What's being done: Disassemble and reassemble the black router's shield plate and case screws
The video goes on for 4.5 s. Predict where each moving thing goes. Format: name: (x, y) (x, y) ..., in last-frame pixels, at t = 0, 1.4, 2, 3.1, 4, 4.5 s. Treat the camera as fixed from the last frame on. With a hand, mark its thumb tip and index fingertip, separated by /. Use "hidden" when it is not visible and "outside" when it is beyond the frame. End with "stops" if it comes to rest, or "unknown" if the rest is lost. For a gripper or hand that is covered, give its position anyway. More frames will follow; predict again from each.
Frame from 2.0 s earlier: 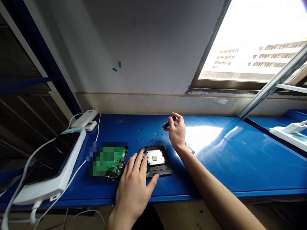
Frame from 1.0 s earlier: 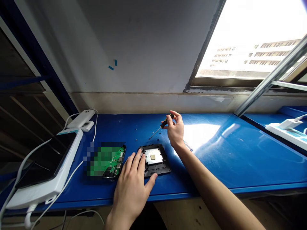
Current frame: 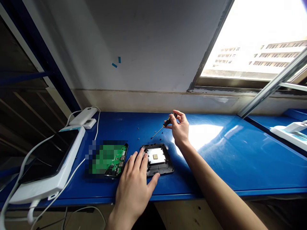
black and yellow screwdriver: (166, 124) (165, 124) (167, 122) (168, 138) stops
silver metal shield plate: (155, 156) (155, 156) (155, 156) (155, 156) (157, 161) (163, 155)
left hand: (154, 171)/(147, 154) (154, 171)/(147, 154) (154, 172)/(147, 154) (146, 172)/(149, 168) (148, 169)/(149, 168) (148, 169)/(148, 164)
right hand: (170, 114)/(172, 112) (169, 114)/(171, 112) (172, 113)/(174, 110) (170, 132)/(171, 129) (163, 169)/(158, 153) (164, 161)/(165, 145)

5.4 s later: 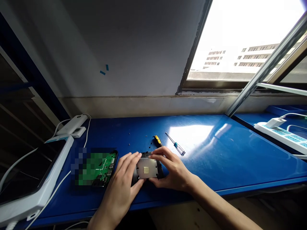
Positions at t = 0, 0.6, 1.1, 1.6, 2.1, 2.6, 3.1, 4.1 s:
left hand: (138, 174)/(141, 155) (140, 173)/(142, 158) (140, 174)/(141, 158) (141, 174)/(141, 159) (137, 169)/(143, 155) (141, 165)/(150, 152) (151, 180)/(152, 160) (138, 179)/(141, 161)
right hand: (151, 176)/(149, 158) (149, 177)/(147, 157) (147, 178)/(146, 156) (148, 181)/(148, 157) (148, 178)/(151, 157) (148, 175)/(151, 155) (146, 182)/(146, 153) (148, 177)/(148, 156)

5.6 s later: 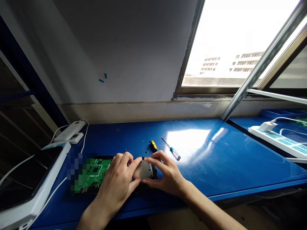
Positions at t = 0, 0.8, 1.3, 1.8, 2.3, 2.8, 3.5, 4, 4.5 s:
black and yellow screwdriver: (153, 146) (153, 146) (153, 146) (153, 146) (153, 146) (153, 146) (153, 146) (156, 151) (154, 153)
silver metal shield plate: (143, 170) (144, 173) (145, 173) (138, 173) (140, 170) (141, 172) stops
left hand: (133, 174)/(140, 158) (148, 184)/(144, 162) (153, 180)/(148, 161) (136, 179)/(135, 164) (139, 175)/(139, 164) (141, 178)/(139, 167) stops
right hand: (144, 180)/(145, 159) (143, 196)/(144, 156) (144, 189)/(144, 159) (143, 185)/(142, 161) (146, 181)/(145, 163) (147, 181)/(144, 165) (156, 155)/(149, 154) (152, 137)/(152, 136) (146, 146)/(149, 143)

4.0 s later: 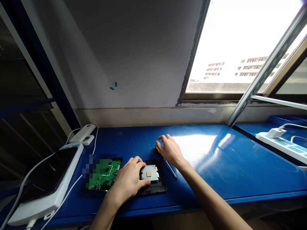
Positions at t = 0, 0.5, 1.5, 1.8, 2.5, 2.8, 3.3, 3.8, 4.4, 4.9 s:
black and yellow screwdriver: (162, 155) (161, 157) (171, 140) (170, 141) (168, 136) (168, 137) (170, 141) (167, 144) stops
small black screw: hidden hidden (156, 146) (156, 146) (156, 146) (156, 147) (156, 158) (156, 164) stops
left hand: (149, 181)/(148, 170) (149, 180)/(148, 172) (149, 179)/(148, 172) (149, 180)/(148, 172) (149, 177)/(148, 170) (153, 180)/(148, 168) (161, 181)/(152, 162) (162, 184)/(154, 169) stops
right hand: (158, 141)/(158, 140) (152, 149)/(156, 147) (171, 133)/(170, 127) (172, 133)/(172, 129) (172, 132)/(174, 130) (173, 132)/(175, 130) (176, 131)/(177, 130) (170, 133)/(171, 132) stops

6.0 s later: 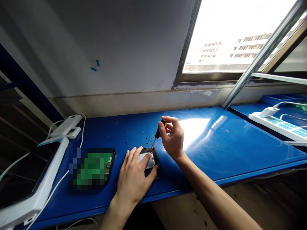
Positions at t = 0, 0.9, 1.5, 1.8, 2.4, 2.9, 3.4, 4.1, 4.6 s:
black and yellow screwdriver: (158, 133) (161, 132) (162, 131) (162, 132) (162, 132) (161, 132) (159, 132) (151, 132) (155, 135)
right hand: (160, 122)/(162, 120) (165, 120)/(167, 118) (166, 120)/(168, 118) (165, 120)/(167, 118) (165, 120)/(166, 117) (164, 121)/(165, 118) (164, 124)/(162, 118) (150, 125)/(148, 118) (158, 125)/(153, 120)

